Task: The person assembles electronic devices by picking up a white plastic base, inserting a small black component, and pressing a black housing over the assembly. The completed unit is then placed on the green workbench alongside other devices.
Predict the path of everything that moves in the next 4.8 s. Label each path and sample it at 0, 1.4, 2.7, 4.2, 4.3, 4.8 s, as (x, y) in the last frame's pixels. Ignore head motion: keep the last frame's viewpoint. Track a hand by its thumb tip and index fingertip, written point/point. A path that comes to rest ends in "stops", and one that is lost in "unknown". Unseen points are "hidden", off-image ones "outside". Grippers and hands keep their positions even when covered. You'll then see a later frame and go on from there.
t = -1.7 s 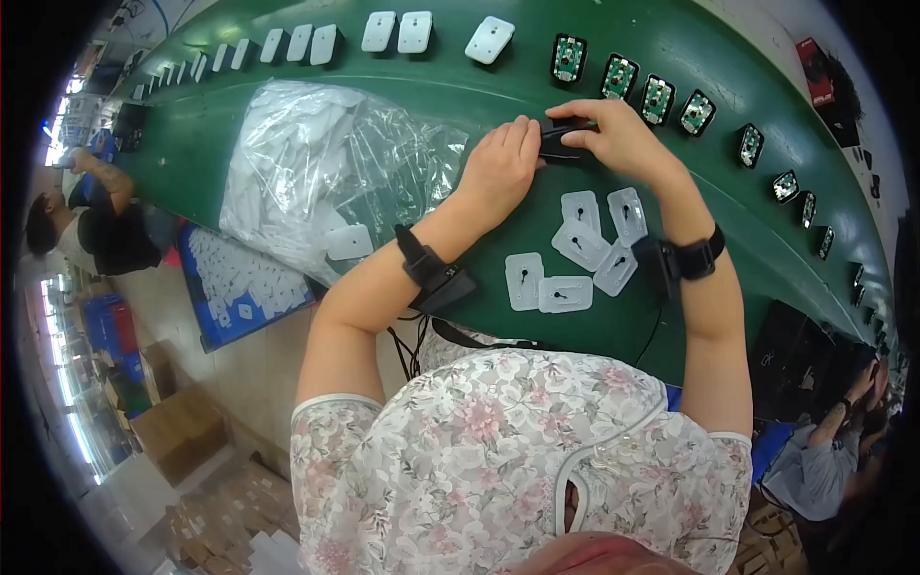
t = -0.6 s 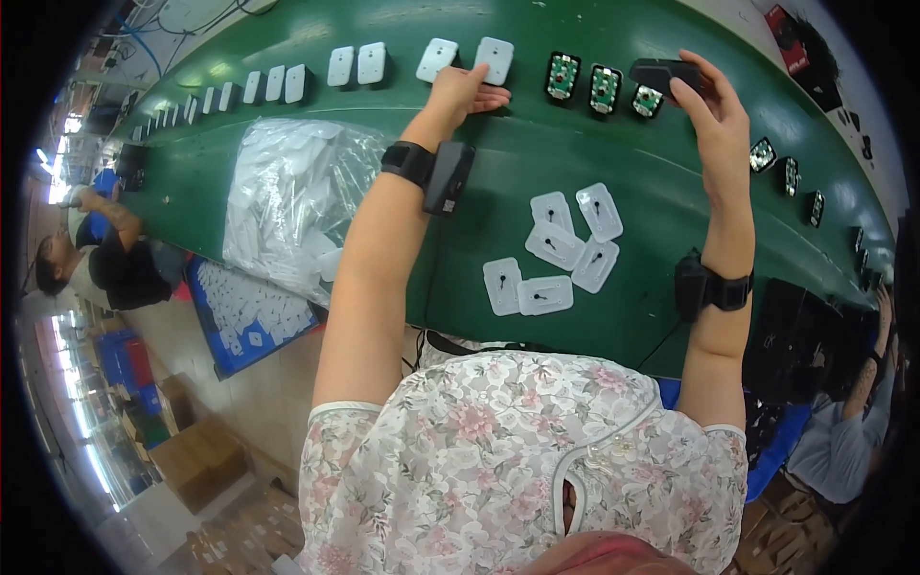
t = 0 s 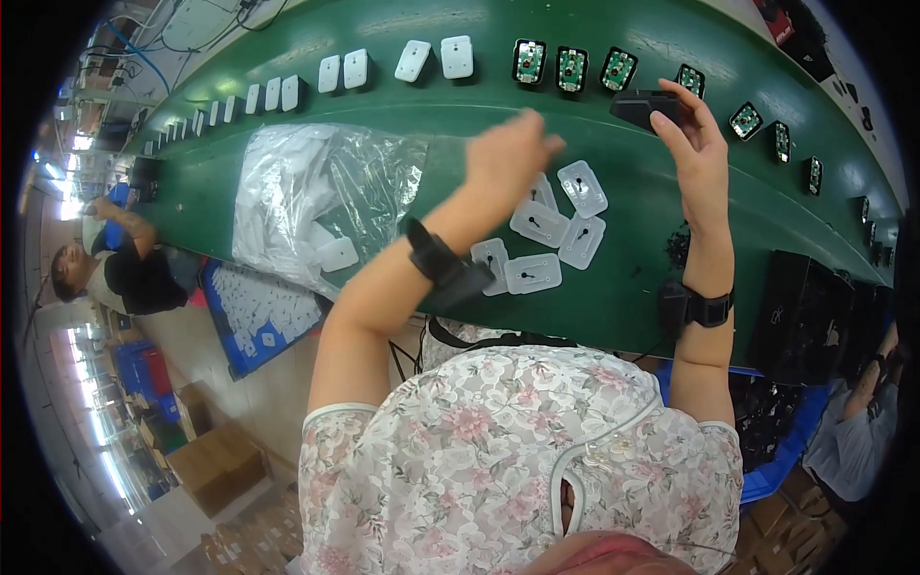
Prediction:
black housing with circuit board: hidden (608, 171) (470, 102) (462, 78) stops
white plastic base: (582, 188) hidden (478, 95) (452, 58) stops
black housing with circuit board: (529, 62) (529, 62) (491, 52) (669, 145) (674, 150) (676, 155)
white plastic base: (539, 223) (539, 223) (539, 223) (575, 195) (602, 183) (631, 176)
left hand: (558, 148)/(530, 134) (560, 177)/(596, 152) (470, 100)/(460, 108) (545, 199)/(593, 188) (573, 177)/(620, 172) (612, 199)/(616, 168)

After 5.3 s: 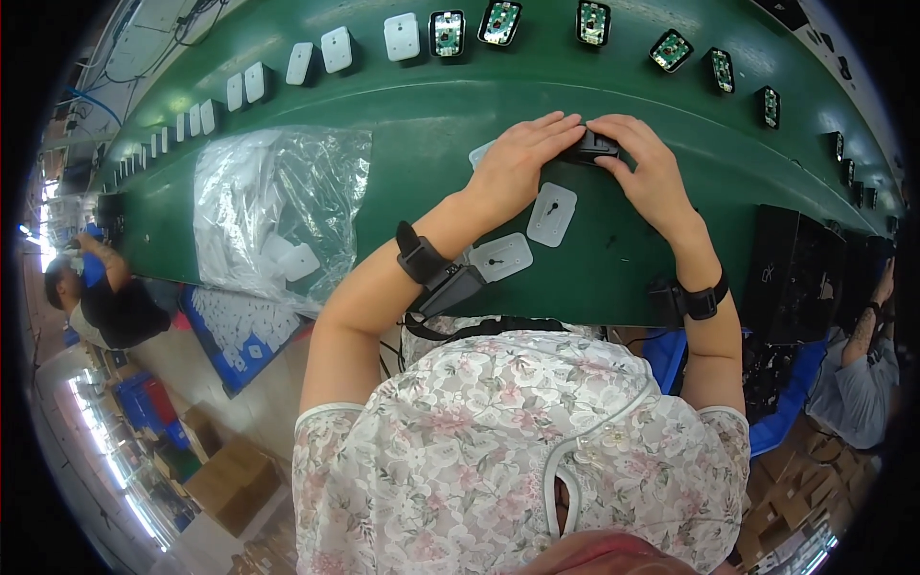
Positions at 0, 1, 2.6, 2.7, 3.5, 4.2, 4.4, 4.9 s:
black housing with circuit board: (592, 145) (591, 147) (400, 112) (402, 110) (525, 41) (499, 51) stops
white plastic base: hidden hidden (398, 92) (401, 88) (512, 24) (483, 32) stops
black housing with circuit board: (499, 22) (499, 22) outside outside (655, 63) (631, 156) (614, 169) (459, 172)
white plastic base: (480, 155) (480, 155) (480, 155) (480, 155) (480, 155) (504, 183) (471, 173) (436, 194)
left hand: (537, 150)/(579, 125) (552, 165)/(586, 130) (413, 99)/(413, 99) (416, 93)/(415, 94) (507, 24)/(492, 44) (527, 172)/(479, 156) (498, 166)/(469, 138) (444, 172)/(449, 127)
right hand: (604, 159)/(597, 124) (611, 161)/(596, 128) outside outside (674, 69)/(655, 41) (626, 161)/(639, 119) (619, 169)/(624, 128) (524, 152)/(492, 125)

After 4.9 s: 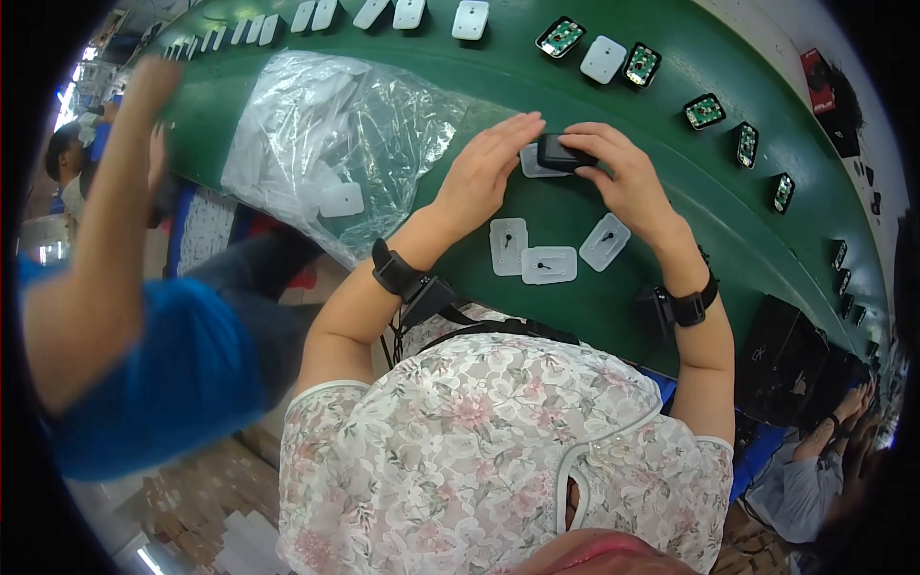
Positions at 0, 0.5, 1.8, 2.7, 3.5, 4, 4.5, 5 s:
black housing with circuit board: (565, 151) (552, 165) (545, 51) (534, 46) stops
white plastic base: (539, 161) hidden (535, 36) (508, 29) stops
black housing with circuit board: (559, 37) (559, 37) (713, 48) (714, 204) (714, 212) (718, 208) (633, 185) (601, 196)
white plastic base: (507, 246) (507, 246) (507, 246) (507, 246) (507, 246) (520, 249) (602, 201) (611, 172)
black housing with circuit board: (641, 65) (641, 65) (641, 65) (642, 54) (673, 102) (694, 142) stops
left hand: (511, 161)/(537, 121) (506, 182)/(546, 152) (530, 40)/(534, 54) (632, 65)/(615, 35) (706, 168)/(714, 134) (515, 271)/(492, 256) (570, 207)/(579, 173) (540, 191)/(594, 175)
right hand: (588, 169)/(572, 135) (577, 177)/(558, 154) (738, 50)/(713, 43) (706, 200)/(719, 190) (706, 224)/(720, 196) (716, 217)/(727, 190) (643, 198)/(648, 161) (601, 212)/(608, 176)

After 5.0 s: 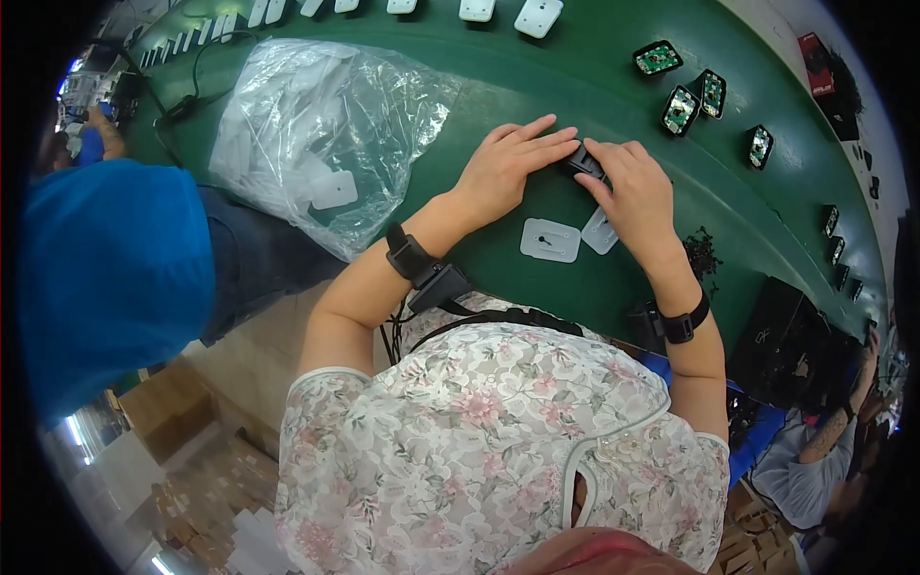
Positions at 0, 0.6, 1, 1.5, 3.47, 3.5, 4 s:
black housing with circuit board: (584, 161) (594, 154) (595, 68) (602, 62) hidden hidden hidden
white plastic base: (596, 138) (605, 104) (610, 82) (611, 42) (581, 28) stops
black housing with circuit board: (657, 59) (657, 59) (638, 56) (735, 64) (603, 122) (595, 123) (562, 139)
white plastic base: (549, 240) (549, 240) (549, 240) (549, 240) (559, 138) (556, 139) hidden
left hand: (524, 159)/(576, 141) (560, 175)/(580, 137) (593, 85)/(576, 70) (602, 40)/(593, 53) (538, 147)/(547, 107) (535, 147)/(546, 105) (504, 147)/(548, 119)
right hand: (585, 177)/(591, 141) (596, 164)/(597, 132) (635, 29)/(657, 29) (745, 65)/(747, 54) (614, 142)/(618, 103) (608, 141)/(611, 102) (567, 153)/(567, 118)

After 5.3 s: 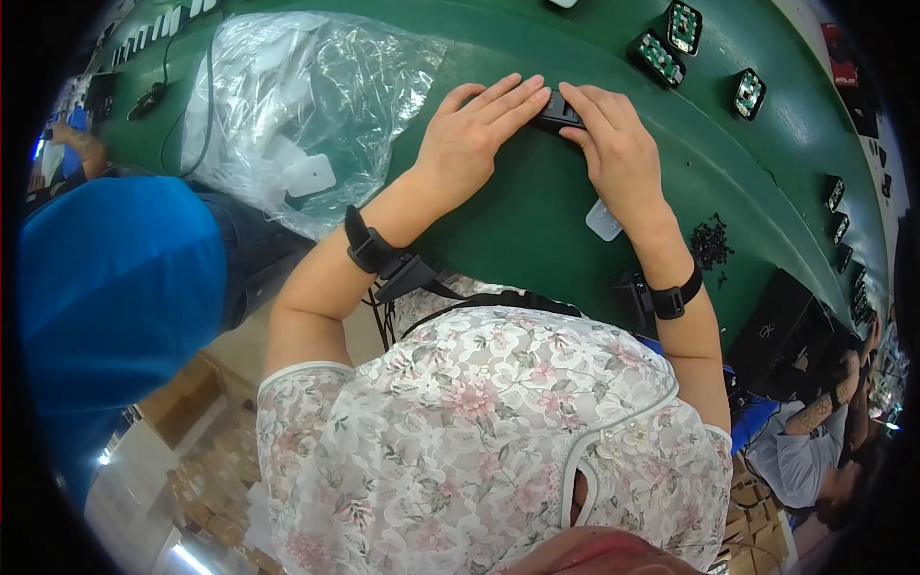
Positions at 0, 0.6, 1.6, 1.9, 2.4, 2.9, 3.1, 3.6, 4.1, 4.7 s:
black housing with circuit board: (558, 111) (583, 102) (633, 35) stops
black housing with circuit board: (657, 57) hidden (716, 153) (706, 161) (684, 155) (632, 178) (625, 175) (615, 176) (609, 96) (637, 37)
white plastic base: (604, 220) (604, 220) (604, 220) (604, 220) (638, 185) hidden hidden hidden (623, 122) (655, 29)
left hand: (490, 124)/(545, 93) (544, 119)/(546, 76) outside/(589, 20) (611, 28)/(570, 19) (596, 188)/(617, 158) (577, 162)/(628, 157) (571, 164)/(627, 159) (585, 192)/(621, 154) (601, 125)/(589, 99) (643, 23)/(628, 43)
right hand: (570, 127)/(567, 86) (600, 64)/(615, 24) (726, 166)/(746, 140) (715, 182)/(734, 156) (693, 185)/(711, 153) (644, 198)/(648, 162) (640, 198)/(643, 161) (628, 189)/(630, 155) (667, 31)/(699, 14) (675, 50)/(706, 41)

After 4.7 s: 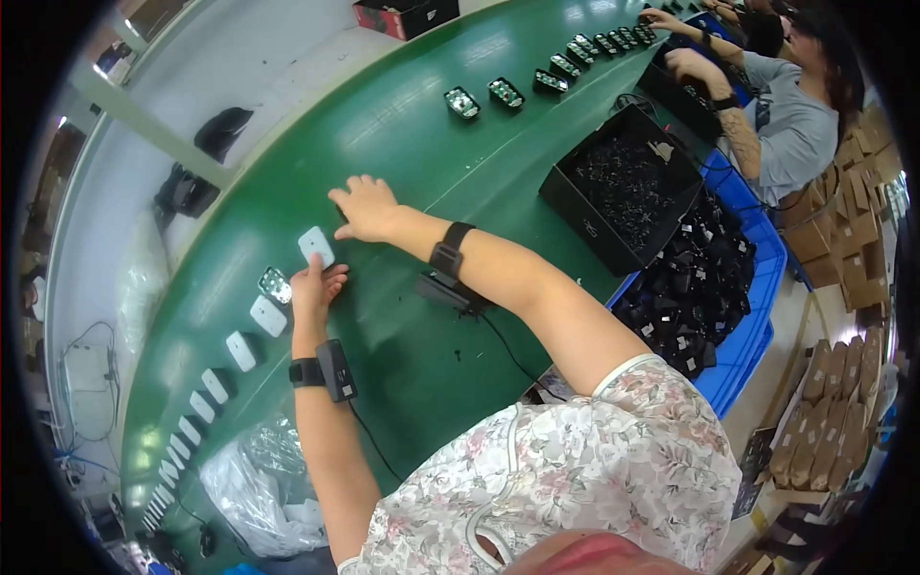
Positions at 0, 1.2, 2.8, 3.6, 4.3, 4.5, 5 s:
black housing with circuit board: (326, 256) hidden (303, 274) stops
white plastic base: (316, 247) hidden (289, 268) stops
black housing with circuit board: (275, 285) (289, 272) (635, 168) (665, 111) hidden hidden hidden
black housing with circuit board: hidden hidden (323, 227) (352, 225) (340, 224) (357, 210) (381, 204)
left hand: (314, 250)/(330, 263) (350, 368)/(331, 350) (361, 238)/(337, 218) (350, 250)/(334, 212) (342, 243)/(325, 213) (364, 222)/(347, 190) (379, 216)/(368, 183)
right hand: (337, 232)/(336, 197) (314, 272)/(261, 229) (632, 177)/(651, 136) (648, 120)/(673, 111) (335, 290)/(311, 249) (565, 326)/(541, 305) (582, 449)/(580, 448)

